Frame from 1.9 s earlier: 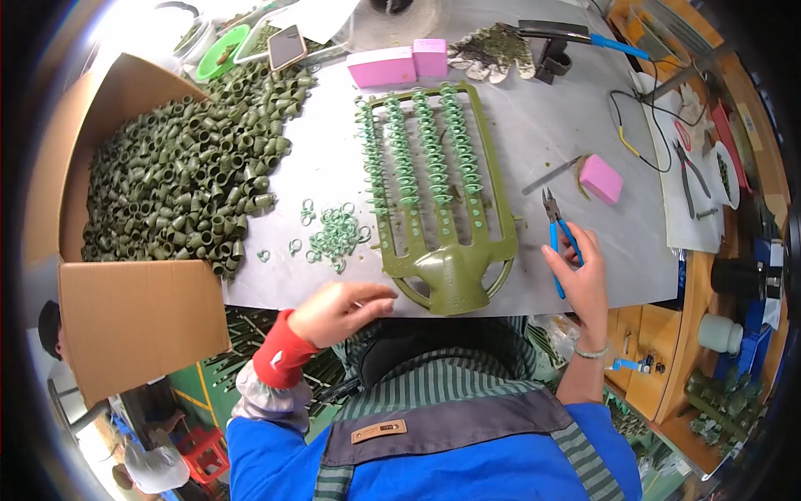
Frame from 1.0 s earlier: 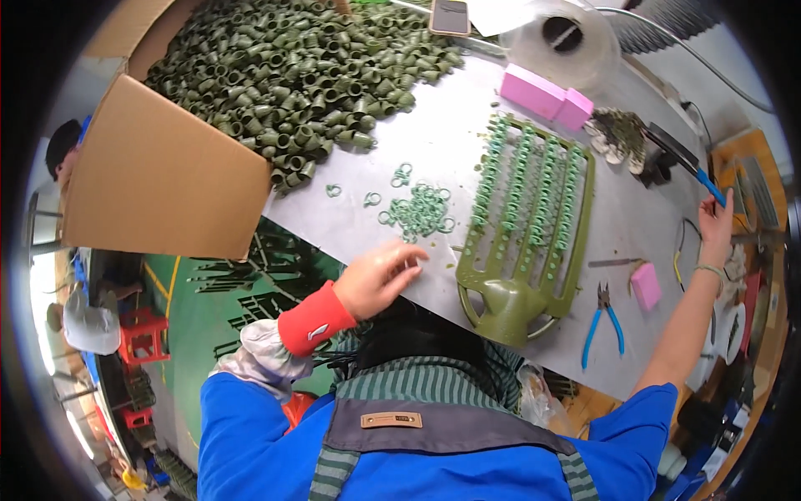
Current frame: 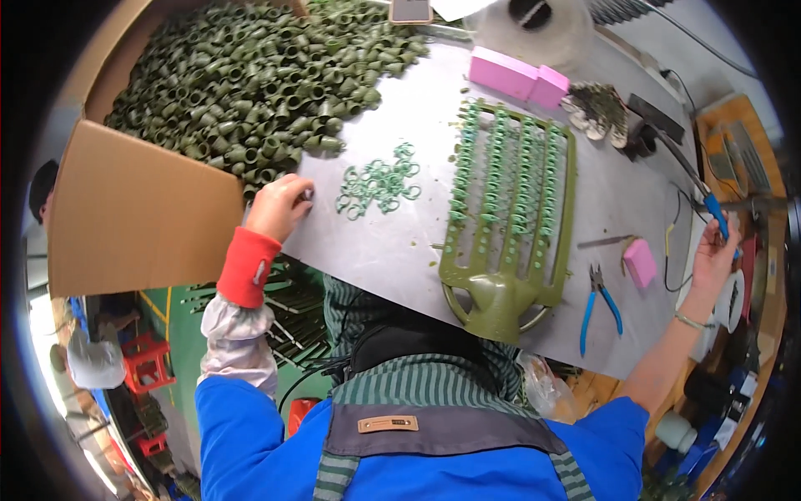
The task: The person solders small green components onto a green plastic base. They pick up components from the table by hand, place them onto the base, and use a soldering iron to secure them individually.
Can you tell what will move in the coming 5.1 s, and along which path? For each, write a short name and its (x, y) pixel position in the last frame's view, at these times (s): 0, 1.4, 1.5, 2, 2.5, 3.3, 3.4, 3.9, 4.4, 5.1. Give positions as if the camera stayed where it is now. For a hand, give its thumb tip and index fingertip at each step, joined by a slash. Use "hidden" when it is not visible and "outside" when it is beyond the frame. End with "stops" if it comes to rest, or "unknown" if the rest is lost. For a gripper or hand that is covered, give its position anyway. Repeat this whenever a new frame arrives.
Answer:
blue-handled soldering iron: (698, 183) (659, 207) (658, 210) (645, 240) (654, 249) (656, 214) (656, 212) (659, 240) stops
small green plastic ring: (307, 194) (576, 141) (572, 138) (572, 139) (572, 139) hidden hidden hidden hidden hidden
small green plastic ring: hidden hidden hidden hidden (408, 183) (577, 147) stops
small green plastic ring: hidden hidden hidden hidden hidden hidden hidden hidden (405, 152) (489, 135)
left hand: (307, 204)/(311, 190) (574, 137)/(578, 134) (572, 138)/(575, 132) (398, 191)/(401, 184) (402, 193)/(403, 181) (576, 146)/(581, 140) (576, 148)/(580, 143) (462, 91)/(460, 86) (402, 164)/(406, 149) (480, 145)/(489, 137)
right hand: (729, 223)/(724, 216) (687, 239)/(673, 231) (692, 245)/(679, 237) (696, 288)/(685, 277) (699, 289)/(687, 278) (688, 243)/(676, 235) (687, 241)/(674, 233) (700, 279)/(689, 268) (702, 286)/(691, 275) (697, 276)/(686, 268)

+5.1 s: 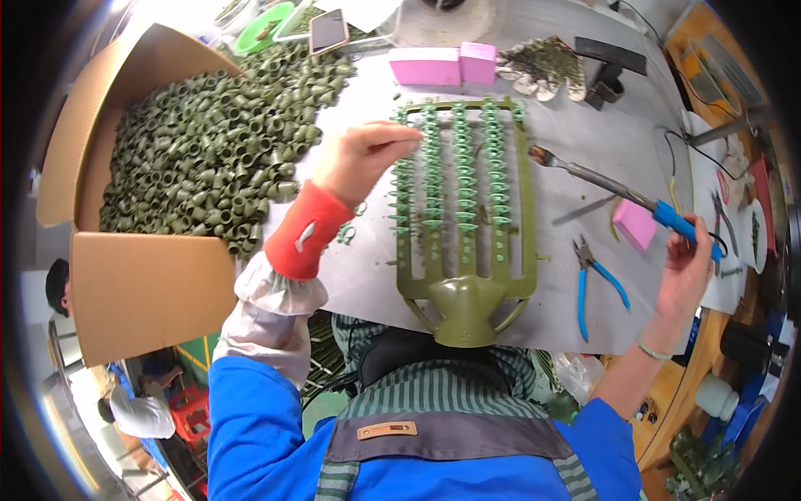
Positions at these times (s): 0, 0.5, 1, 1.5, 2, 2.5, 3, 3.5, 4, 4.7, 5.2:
blue-handled soldering iron: (638, 199) (624, 172) (646, 197) (641, 202) (635, 191) (630, 187) (640, 210) (648, 215) (627, 191) (643, 219) (647, 221)
small green plastic ring: (421, 135) (523, 127) (526, 124) (526, 124) hidden hidden hidden hidden hidden hidden hidden
small green plastic ring: hidden hidden hidden (352, 167) (521, 127) (526, 137) (526, 135) (526, 135) hidden hidden hidden
small green plastic ring: hidden hidden hidden hidden hidden hidden hidden (384, 177) (530, 143) stops
left hand: (412, 149)/(420, 138) (523, 122)/(529, 114) (441, 73)/(443, 65) (352, 172)/(358, 162) (512, 132)/(517, 127) (525, 133)/(529, 125) (352, 197)/(358, 183) (383, 183)/(389, 169) (530, 138)/(536, 131) (350, 168)/(350, 160) (353, 190)/(355, 183)
right hand: (703, 223)/(688, 217) (683, 194)/(669, 189) (709, 224)/(694, 216) (709, 230)/(694, 220) (698, 217)/(684, 210) (694, 209)/(679, 203) (708, 237)/(693, 226) (713, 244)/(697, 234) (692, 214)/(676, 209) (710, 246)/(695, 237) (714, 248)/(700, 239)

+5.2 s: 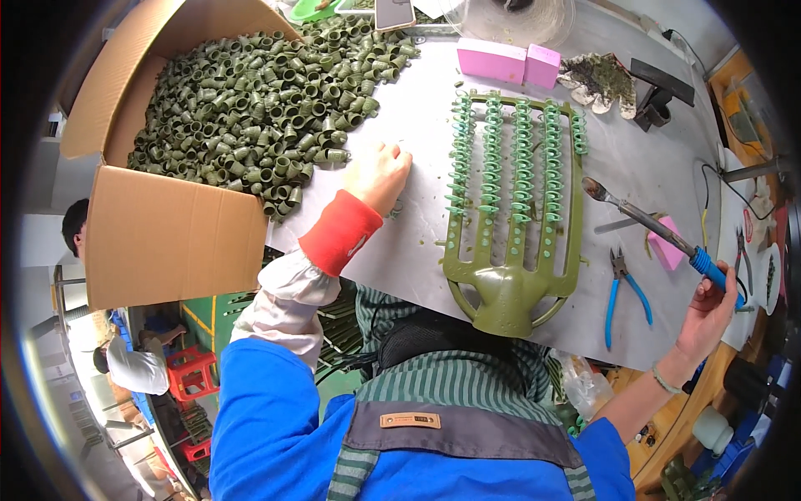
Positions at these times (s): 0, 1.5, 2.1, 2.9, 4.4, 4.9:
small green plastic ring: (400, 150) (580, 158) (580, 158) hidden hidden hidden
small green plastic ring: hidden hidden (388, 137) (433, 130) (579, 167) hidden
small green plastic ring: hidden hidden hidden hidden (402, 123) (556, 164)
left hand: (399, 170)/(402, 163) (443, 117)/(437, 110) (388, 142)/(385, 130) (430, 135)/(433, 122) (407, 122)/(396, 122) (550, 168)/(556, 163)

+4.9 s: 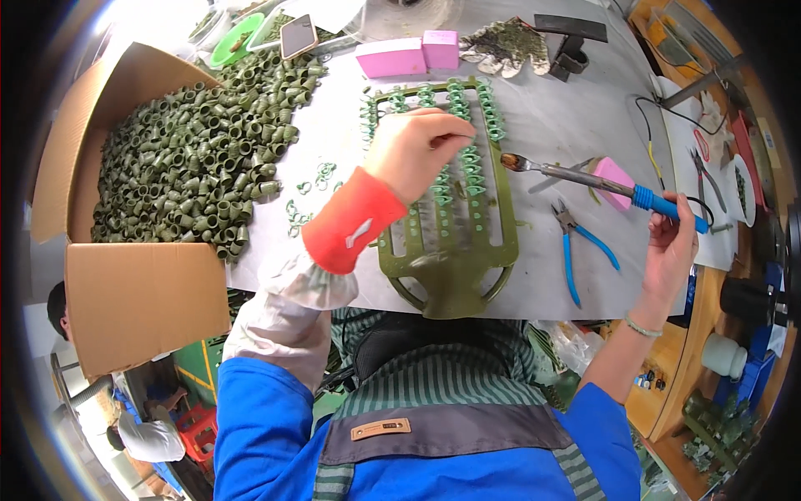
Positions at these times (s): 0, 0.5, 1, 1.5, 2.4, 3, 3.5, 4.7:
blue-handled soldering iron: (613, 187) (602, 177) (621, 199) (625, 200) (627, 208) (631, 213) (614, 201) (627, 215)
small green plastic ring: (473, 138) (488, 149) (501, 144) hidden hidden hidden hidden hidden
small green plastic ring: hidden hidden (304, 183) (395, 147) (501, 154) hidden hidden hidden
small green plastic ring: hidden hidden hidden hidden hidden (326, 188) (497, 163) (507, 162)
left hand: (461, 143)/(466, 136) (492, 143)/(495, 137) (298, 184)/(304, 174) (382, 161)/(389, 147) (399, 132)/(402, 119) (330, 193)/(331, 186) (492, 167)/(498, 160) (334, 219)/(335, 208)
right hand: (685, 200)/(669, 197) (672, 188)/(658, 185) (694, 212)/(679, 206) (695, 212)/(678, 207) (699, 222)/(684, 215) (701, 228)/(687, 221) (686, 213)/(670, 209) (701, 229)/(688, 223)

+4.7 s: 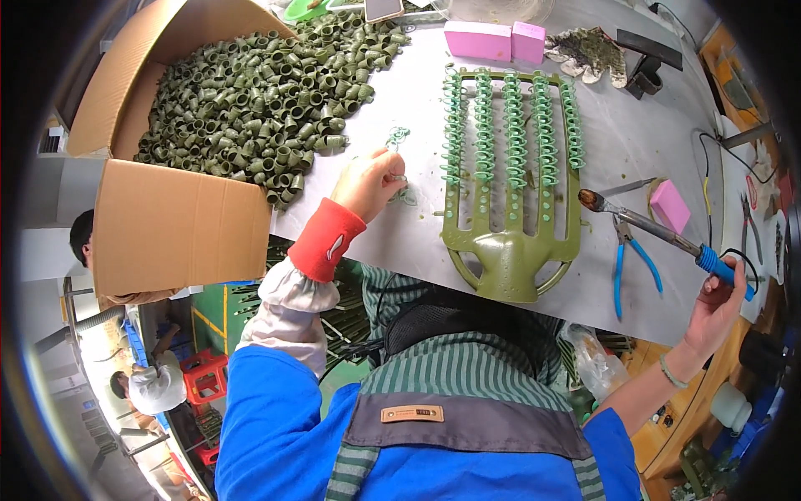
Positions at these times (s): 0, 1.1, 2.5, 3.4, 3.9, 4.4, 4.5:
blue-handled soldering iron: (678, 240) (672, 230) (665, 228) (681, 257) (677, 255) (667, 238) (667, 240)
small green plastic ring: (400, 179) (573, 178) hidden hidden hidden hidden hidden
small green plastic ring: hidden hidden hidden (410, 188) (535, 188) (580, 200) (575, 198)
left hand: (398, 184)/(401, 173) (571, 175)/(577, 169) (577, 184)/(582, 179) (409, 202)/(417, 189) (515, 191)/(526, 180) (575, 195)/(582, 190) (573, 194)/(581, 189)
right hand: (742, 270)/(731, 261) (735, 255)/(723, 247) (728, 251)/(714, 245) (742, 283)/(732, 274) (741, 282)/(729, 274) (728, 259)/(715, 255) (732, 263)/(718, 257)

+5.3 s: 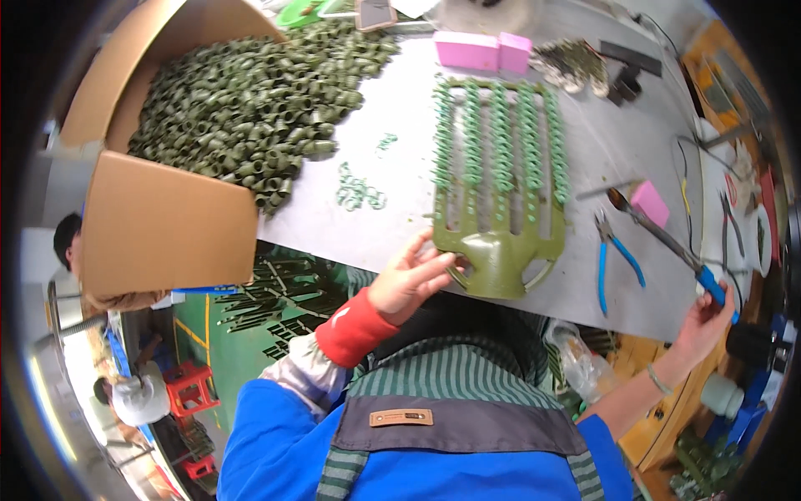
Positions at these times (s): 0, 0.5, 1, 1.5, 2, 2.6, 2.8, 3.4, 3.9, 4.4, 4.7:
blue-handled soldering iron: (683, 253) (700, 246) (704, 240) (711, 238) (722, 263) (717, 253) (718, 259) (702, 247) (700, 278) (654, 273) (643, 263)
olive green slotted plastic base: (499, 188) (522, 182) stops
handful of small olive plastic pieces: hidden hidden hidden hidden hidden outside (317, 14) (351, 71) (398, 156) stops
left hand: (448, 261)/(453, 227) (484, 262)/(491, 237) (391, 160)/(393, 132) (386, 27)/(385, 21) (361, 4)/outside outside (310, 6)/(323, 7) (435, 147)/(423, 152) (446, 92)/(445, 87) (404, 186)/(414, 176) (413, 204)/(415, 192)
right hand: (731, 293)/(723, 284) (739, 296)/(736, 284) (742, 292)/(739, 279) (747, 293)/(745, 280) (749, 305)/(747, 294) (748, 300)/(741, 291) (747, 315)/(741, 306) (738, 307)/(733, 297) (738, 334)/(732, 325) (723, 316)/(714, 309) (717, 299)/(706, 295)

